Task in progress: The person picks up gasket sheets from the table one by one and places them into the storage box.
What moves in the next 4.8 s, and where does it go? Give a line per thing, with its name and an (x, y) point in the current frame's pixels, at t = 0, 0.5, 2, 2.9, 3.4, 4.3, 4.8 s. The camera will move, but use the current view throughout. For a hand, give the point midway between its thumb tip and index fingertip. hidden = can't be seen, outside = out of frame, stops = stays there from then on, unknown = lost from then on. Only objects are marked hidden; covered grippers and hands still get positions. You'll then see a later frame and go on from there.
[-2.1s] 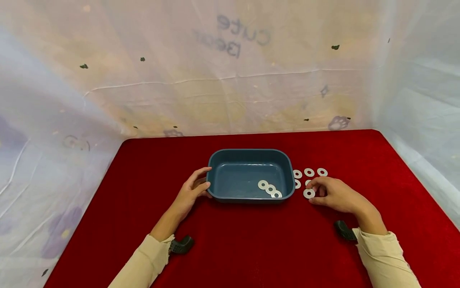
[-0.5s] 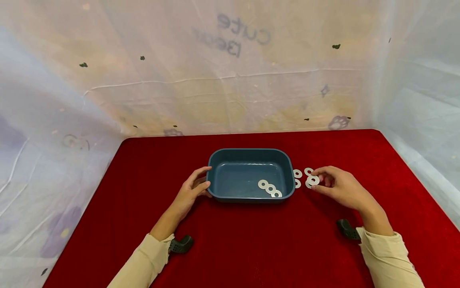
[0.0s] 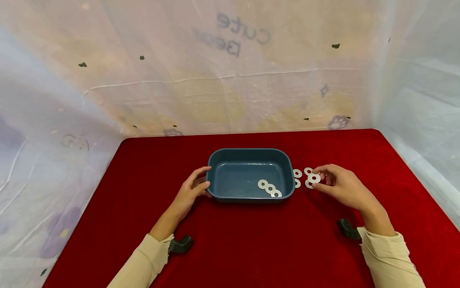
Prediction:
silver ring gasket: (314, 178) (314, 177) (310, 176) (295, 182) (277, 186) stops
right hand: (311, 181) (311, 180) (307, 179) (291, 184) (291, 184) (297, 187) (294, 187)

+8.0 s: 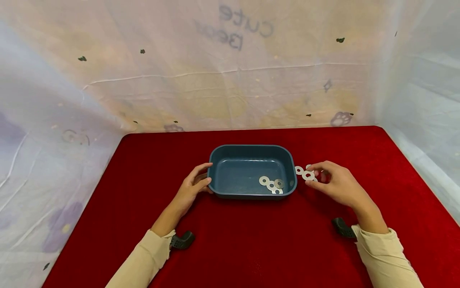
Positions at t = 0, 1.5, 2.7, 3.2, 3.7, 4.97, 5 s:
silver ring gasket: (308, 175) (293, 167) (278, 179) stops
right hand: (305, 178) (289, 169) (285, 168) (305, 166) (310, 176) (313, 184) (313, 184)

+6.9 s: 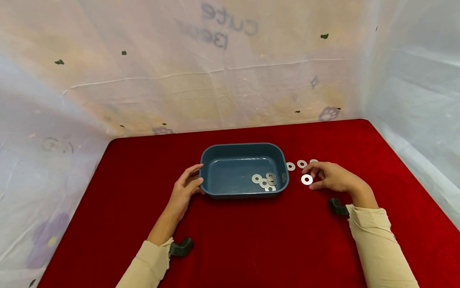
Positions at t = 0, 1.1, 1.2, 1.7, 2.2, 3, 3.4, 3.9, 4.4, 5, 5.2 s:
silver ring gasket: (307, 179) (308, 175) (308, 173) (309, 167) (309, 163) (310, 158) (310, 156) (307, 157) (300, 158) (293, 161) (291, 162)
right hand: (305, 182) (306, 179) (306, 176) (306, 170) (306, 166) (307, 160) (308, 159) (304, 159) (297, 160) (291, 163) (288, 164)

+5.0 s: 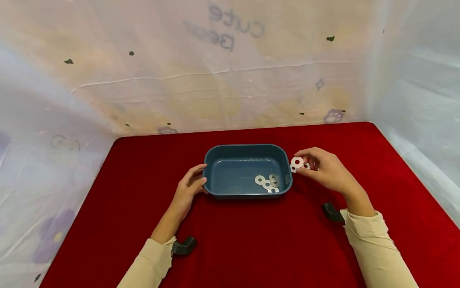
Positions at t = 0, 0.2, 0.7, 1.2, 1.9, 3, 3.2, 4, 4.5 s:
silver ring gasket: (297, 162) (294, 163) (287, 166) (286, 165) (271, 166) stops
right hand: (294, 164) (291, 165) (285, 169) (283, 168) (286, 163) (314, 164) (314, 165) (317, 167) (318, 168)

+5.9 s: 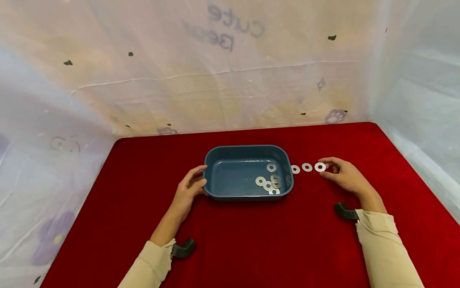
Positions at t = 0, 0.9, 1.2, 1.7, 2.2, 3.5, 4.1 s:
silver ring gasket: (320, 167) (323, 162) (323, 160) (322, 157) (321, 155) (314, 154) (308, 156)
right hand: (318, 168) (320, 163) (321, 161) (320, 158) (318, 157) (312, 156) (306, 158)

